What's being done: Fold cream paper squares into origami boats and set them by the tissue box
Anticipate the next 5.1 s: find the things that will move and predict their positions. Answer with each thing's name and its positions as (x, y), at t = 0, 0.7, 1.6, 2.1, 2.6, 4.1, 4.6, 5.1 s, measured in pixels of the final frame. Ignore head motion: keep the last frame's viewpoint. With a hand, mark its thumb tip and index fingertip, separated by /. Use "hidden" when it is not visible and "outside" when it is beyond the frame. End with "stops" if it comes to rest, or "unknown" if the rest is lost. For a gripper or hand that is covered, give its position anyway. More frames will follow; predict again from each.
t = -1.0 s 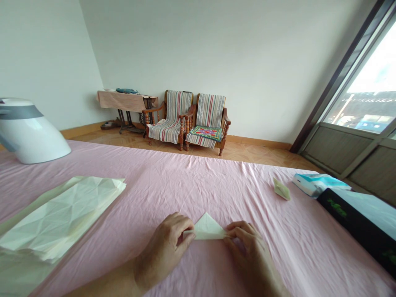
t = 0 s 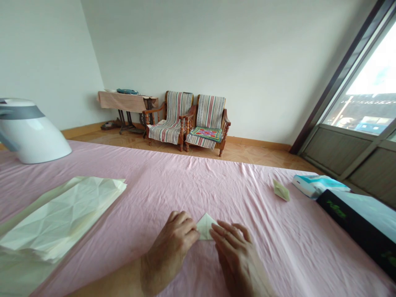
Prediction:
left hand: (197, 238)/(200, 248) (197, 243)/(196, 245) (198, 234)/(203, 244) (194, 218)/(195, 227) (190, 212)/(193, 214) (197, 243)/(209, 239) (196, 244)/(206, 242) (197, 243)/(205, 242)
right hand: (221, 242)/(208, 234) (219, 249)/(215, 235) (226, 245)/(214, 233) (220, 227)/(218, 240) (213, 219)/(219, 229) (228, 231)/(219, 226) (224, 227)/(220, 232) (225, 227)/(222, 227)

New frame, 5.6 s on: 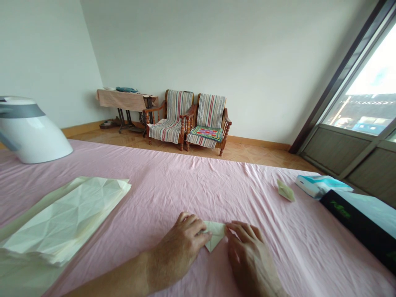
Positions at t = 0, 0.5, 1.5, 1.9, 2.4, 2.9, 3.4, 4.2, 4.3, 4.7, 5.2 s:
left hand: (205, 243)/(211, 245) (200, 244)/(209, 240) (194, 226)/(196, 232) (195, 224)/(194, 230) (190, 223)/(196, 225) (191, 227)/(193, 237) (194, 232)/(194, 242) (193, 225)/(194, 223) (193, 225)/(193, 223) (192, 226)/(193, 224) (198, 220)/(201, 224)
right hand: (235, 241)/(222, 233) (232, 250)/(217, 234) (230, 246)/(218, 234) (230, 247)/(218, 233) (230, 248)/(218, 232) (232, 248)/(219, 232) (232, 250)/(218, 230) (232, 240)/(221, 223) (233, 239)/(222, 223) (236, 232)/(226, 220) (230, 231)/(227, 237)

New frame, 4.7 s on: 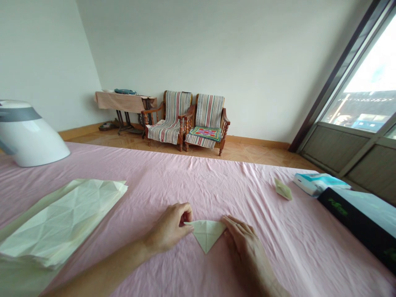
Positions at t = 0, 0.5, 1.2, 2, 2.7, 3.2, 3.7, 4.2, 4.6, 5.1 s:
folded cream paper square: (206, 233) (206, 231) (212, 217) (206, 227) (206, 231) (207, 235) (207, 238) stops
left hand: (188, 226)/(189, 225) (193, 220)/(197, 224) (203, 226)/(204, 210) (207, 227)/(209, 213) (204, 229)/(207, 210) (198, 229)/(204, 216) (192, 235)/(207, 227) (205, 251)/(214, 254) (207, 254)/(213, 261) (204, 272)/(204, 269)
right hand: (232, 232)/(222, 220) (225, 231)/(223, 237) (230, 235)/(224, 234) (202, 236)/(208, 231) (208, 231)/(212, 232) (215, 230)/(218, 237) (226, 243)/(215, 235) (227, 248)/(214, 242) (227, 254)/(212, 246) (224, 252)/(208, 242)

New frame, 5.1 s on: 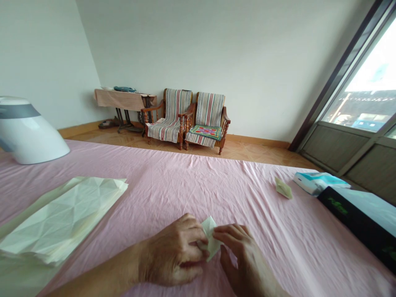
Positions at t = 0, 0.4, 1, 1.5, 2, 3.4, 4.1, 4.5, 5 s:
left hand: (205, 269)/(204, 266) (203, 267)/(206, 267) (207, 257)/(209, 253) (202, 240)/(206, 244) (198, 231)/(207, 226) (202, 228)/(211, 229) (199, 227)/(199, 235) (198, 228)/(199, 234) (198, 231)/(197, 231)
right hand: (225, 250)/(209, 240) (219, 247)/(206, 224) (221, 258)/(211, 242) (219, 244)/(214, 243) (220, 236)/(220, 243) (222, 229)/(222, 234) (210, 247)/(199, 229) (208, 250)/(207, 233) (208, 250)/(214, 240)

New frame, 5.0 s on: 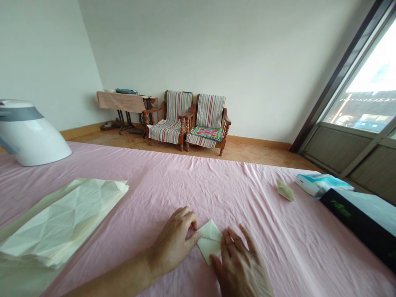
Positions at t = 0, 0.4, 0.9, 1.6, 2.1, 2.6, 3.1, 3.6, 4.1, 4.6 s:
folded cream paper square: (210, 240) (211, 240) (211, 240) (210, 230) (216, 235) (214, 236) stops
left hand: (199, 233)/(197, 234) (201, 235)/(196, 235) (198, 231)/(196, 234) (207, 255)/(217, 261) (204, 231)/(208, 240) (206, 242)/(204, 251) (202, 241)/(201, 246) (204, 235)/(198, 239) (202, 236)/(199, 237) (202, 234)/(205, 234)
right hand: (209, 253)/(215, 243) (215, 252)/(217, 241) (218, 248)/(216, 240) (225, 249)/(212, 242) (232, 237)/(225, 236) (230, 247)/(218, 246) (229, 243)/(227, 250) (226, 234)/(228, 245) stops

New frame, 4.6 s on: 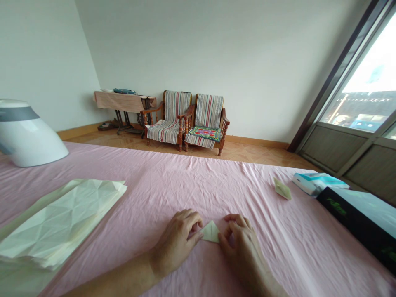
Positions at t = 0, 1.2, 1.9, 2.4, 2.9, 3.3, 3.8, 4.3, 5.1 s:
folded cream paper square: (211, 233) (208, 232) (211, 233) (207, 231) (210, 220) (206, 224) (209, 232) stops
left hand: (200, 233)/(203, 233) (205, 231)/(211, 234) (198, 229)/(207, 232) (198, 225)/(206, 229) (205, 224)/(205, 218) (211, 231)/(209, 220) (200, 233)/(209, 225) (206, 236)/(213, 238) (208, 246)/(212, 249)
right hand: (226, 233)/(225, 243) (212, 256)/(207, 239) (232, 252)/(222, 245) (217, 239)/(210, 238) (217, 229)/(213, 231) (213, 235)/(209, 241) (218, 230)/(214, 226) (222, 236)/(210, 235) (216, 246)/(209, 251)

